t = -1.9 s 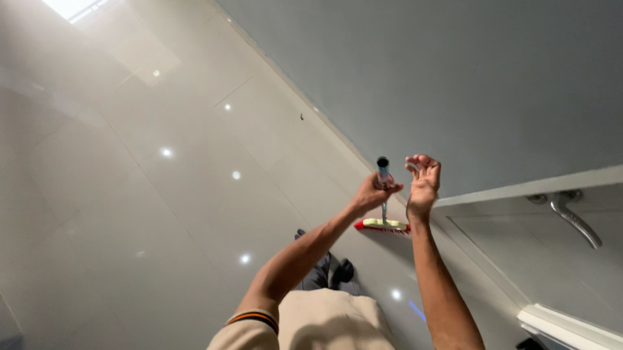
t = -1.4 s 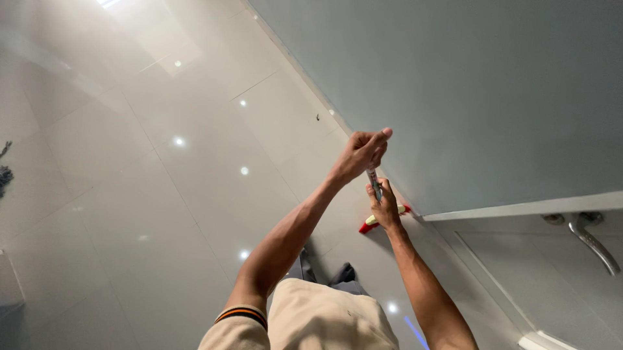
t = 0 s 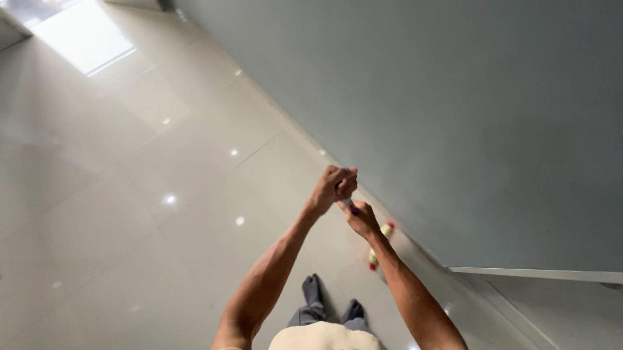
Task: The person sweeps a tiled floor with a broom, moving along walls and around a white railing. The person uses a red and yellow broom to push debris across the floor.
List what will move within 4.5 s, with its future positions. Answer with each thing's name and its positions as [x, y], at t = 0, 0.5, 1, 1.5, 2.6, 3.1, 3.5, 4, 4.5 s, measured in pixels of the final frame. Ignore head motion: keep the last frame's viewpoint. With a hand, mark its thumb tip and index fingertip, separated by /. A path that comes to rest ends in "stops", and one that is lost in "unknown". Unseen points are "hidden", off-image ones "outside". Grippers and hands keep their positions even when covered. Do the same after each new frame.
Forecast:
red and yellow broom: [379, 243] [436, 278] [342, 229] [297, 209] [367, 220] [246, 190] [320, 209] [423, 234] [336, 180]
left hand: [352, 167]/[337, 188] [425, 182]/[410, 197] [310, 148]/[298, 168] [292, 123]/[282, 149] [336, 147]/[326, 162] [258, 154]/[253, 167] [298, 134]/[295, 149] [379, 164]/[374, 173] [308, 147]/[301, 155]
right hand: [338, 203]/[350, 214] [400, 213]/[408, 226] [304, 187]/[315, 197] [286, 173]/[291, 178] [329, 180]/[339, 192] [249, 180]/[254, 175] [304, 177]/[311, 185] [374, 191]/[378, 200] [305, 170]/[310, 177]

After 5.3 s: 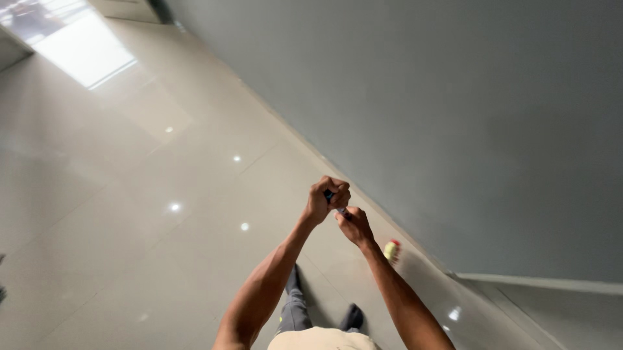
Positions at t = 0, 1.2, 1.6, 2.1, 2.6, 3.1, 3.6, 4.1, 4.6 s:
red and yellow broom: [388, 254] [277, 245] [344, 267] [478, 323] [382, 291] [321, 263] [450, 331] outside [316, 271]
left hand: [335, 186]/[329, 198] [288, 203]/[282, 212] [343, 205]/[333, 212] [424, 256]/[419, 266] [355, 225]/[348, 235] [307, 258]/[332, 253] outside [454, 301]/[450, 314] [324, 234]/[315, 252]
right hand: [338, 212]/[347, 221] [278, 213]/[285, 217] [331, 220]/[336, 224] [413, 264]/[420, 273] [346, 238]/[356, 248] [314, 229]/[326, 242] [422, 287]/[433, 304] [415, 291]/[418, 292] [306, 243]/[310, 241]

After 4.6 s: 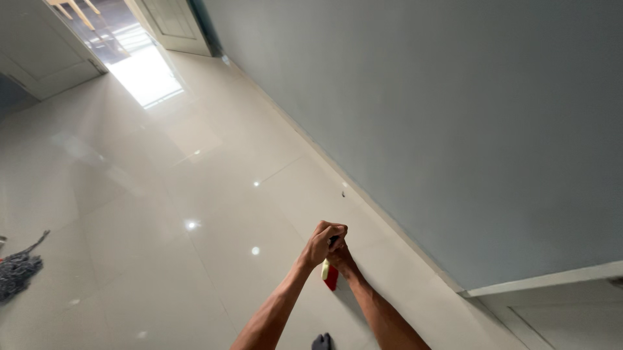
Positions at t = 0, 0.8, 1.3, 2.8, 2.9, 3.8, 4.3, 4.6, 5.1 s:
red and yellow broom: [328, 267] outside outside outside outside [311, 257] outside outside outside
left hand: [340, 225]/[330, 242] [458, 299]/[451, 314] [436, 307]/[428, 322] outside outside [319, 210]/[317, 217] [408, 278]/[397, 290] outside outside
right hand: [320, 244]/[324, 244] [436, 308]/[440, 321] [417, 309]/[426, 320] outside outside [305, 229]/[311, 226] [388, 285]/[392, 297] outside outside

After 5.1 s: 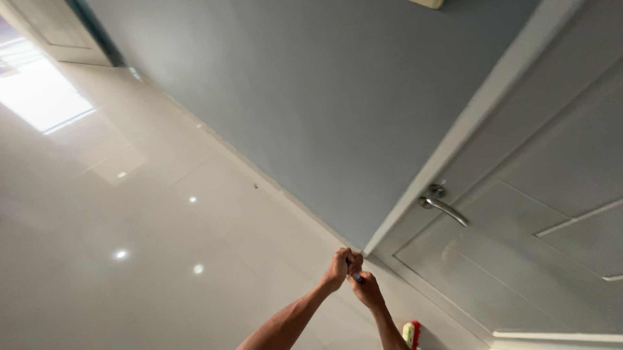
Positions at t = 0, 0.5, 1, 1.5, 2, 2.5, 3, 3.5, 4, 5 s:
red and yellow broom: [409, 333] [262, 233] [295, 258] outside [369, 285] [236, 232] [305, 271] outside [361, 308] [380, 326]
left hand: [350, 255]/[346, 267] [248, 183]/[239, 188] [295, 201]/[286, 208] [407, 286]/[400, 295] [326, 234]/[320, 244] [249, 192]/[247, 197] [315, 215]/[306, 224] [391, 277]/[382, 287] [319, 245]/[311, 253] [348, 254]/[343, 266]
right hand: [347, 273]/[353, 283] [251, 208]/[255, 209] [286, 221]/[290, 221] [395, 297]/[401, 310] [325, 253]/[331, 261] [235, 208]/[240, 201] [299, 231]/[305, 229] [383, 290]/[389, 301] [314, 261]/[321, 271] [344, 271]/[344, 278]

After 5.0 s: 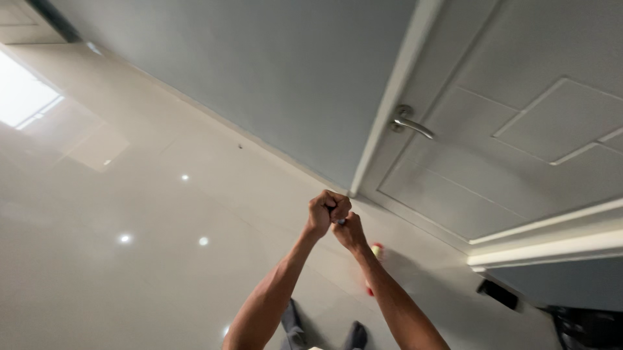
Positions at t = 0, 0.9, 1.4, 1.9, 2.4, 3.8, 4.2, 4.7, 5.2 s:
red and yellow broom: [373, 264] [344, 259] [226, 216] [432, 304] [471, 340] [432, 308] outside [316, 282] [258, 254]
left hand: [331, 202]/[329, 213] [297, 196]/[295, 208] [239, 168]/[235, 177] [377, 223]/[371, 240] [406, 267]/[401, 281] [375, 231]/[368, 239] [410, 276]/[402, 282] [292, 212]/[281, 218] [285, 209]/[276, 213]
right hand: [337, 219]/[338, 226] [301, 219]/[308, 227] [241, 193]/[239, 191] [369, 247]/[377, 257] [396, 279]/[402, 289] [367, 246]/[376, 257] [397, 283]/[404, 295] [289, 227]/[295, 235] [264, 218]/[269, 211]

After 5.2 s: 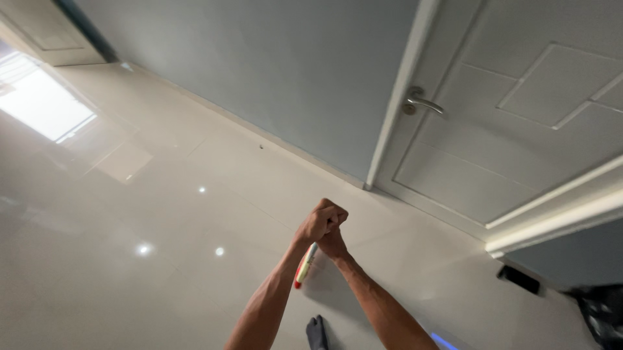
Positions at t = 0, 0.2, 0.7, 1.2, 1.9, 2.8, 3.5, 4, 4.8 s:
red and yellow broom: [307, 264] [373, 330] outside [373, 307] [290, 275] outside [251, 261] outside outside
left hand: [334, 218]/[326, 222] [388, 258]/[375, 262] [456, 345]/outside [330, 235]/[321, 242] [322, 232]/[312, 236] [403, 335]/[393, 343] [275, 218]/[275, 221] [344, 284]/[332, 289] [370, 322]/[361, 333]
right hand: [311, 228]/[315, 220] [366, 263]/[367, 264] [437, 345]/outside [324, 248]/[331, 256] [298, 233]/[304, 234] [389, 334]/outside [255, 230]/[260, 226] [341, 287]/[342, 294] [363, 325]/[371, 335]

